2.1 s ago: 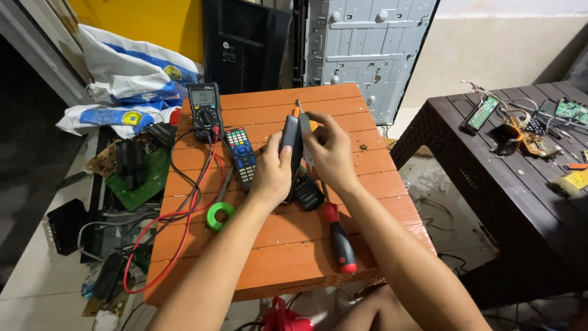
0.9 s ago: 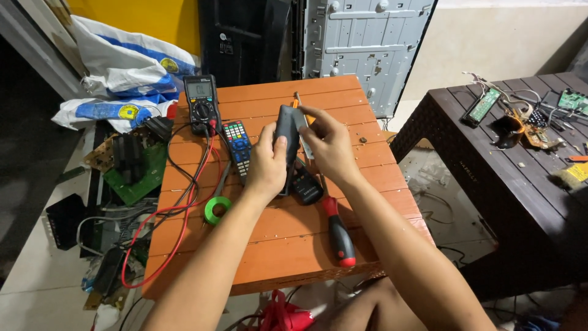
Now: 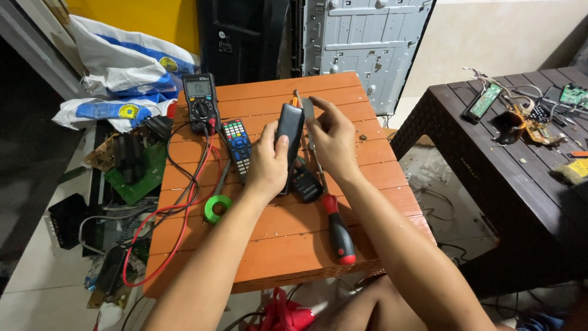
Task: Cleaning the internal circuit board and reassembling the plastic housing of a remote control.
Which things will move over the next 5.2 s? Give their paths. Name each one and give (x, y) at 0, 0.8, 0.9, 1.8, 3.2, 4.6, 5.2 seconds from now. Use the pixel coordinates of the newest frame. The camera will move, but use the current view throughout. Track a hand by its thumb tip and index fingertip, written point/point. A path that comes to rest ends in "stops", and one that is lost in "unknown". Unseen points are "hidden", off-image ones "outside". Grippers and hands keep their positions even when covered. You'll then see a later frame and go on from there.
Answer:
black plastic remote housing: (289, 138) (295, 142) (294, 142) (295, 140) (296, 140) (295, 149) (298, 150)
left hand: (284, 138)/(286, 124) (290, 142)/(292, 126) (289, 141)/(290, 126) (291, 142)/(291, 127) (293, 143)/(294, 127) (287, 144)/(288, 139) (289, 148)/(287, 143)
right hand: (312, 122)/(312, 100) (312, 119)/(310, 97) (306, 124)/(302, 101) (310, 118)/(305, 93) (310, 119)/(301, 98) (310, 132)/(312, 129) (307, 142)/(307, 140)

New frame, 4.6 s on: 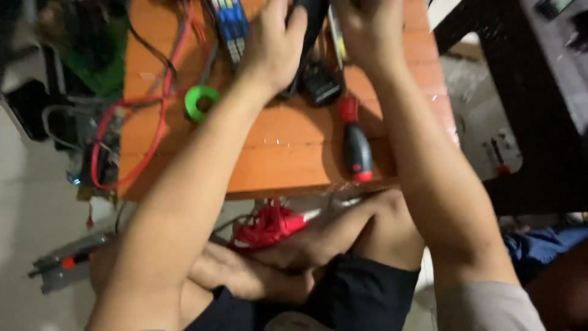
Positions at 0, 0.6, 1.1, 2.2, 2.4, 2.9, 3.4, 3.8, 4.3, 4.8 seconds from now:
black plastic remote housing: (310, 23) (315, 26) outside outside outside outside outside outside outside outside
left hand: (299, 13)/(301, 6) (303, 20)/(300, 11) (307, 2)/outside outside outside (331, 33)/outside (326, 28)/outside (324, 27)/outside (323, 31)/outside (316, 15)/outside
right hand: outside (329, 13)/(329, 9) outside outside outside outside outside outside outside outside

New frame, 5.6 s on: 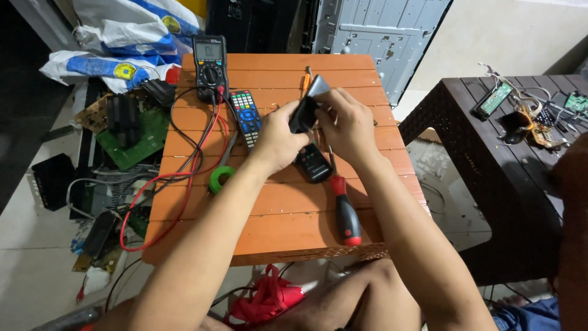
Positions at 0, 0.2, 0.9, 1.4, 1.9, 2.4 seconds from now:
black plastic remote housing: (305, 110) (302, 107) (307, 105) (302, 100) stops
left hand: (311, 132)/(312, 111) (311, 131)/(309, 107) (309, 134)/(312, 100) (297, 130)/(302, 95) (290, 128)/(301, 95) (289, 128)/(303, 92)
right hand: (318, 110)/(315, 102) (311, 118)/(308, 114) (326, 97)/(323, 85) (316, 103)/(311, 98) (309, 105)/(304, 103) (309, 111)/(303, 106)

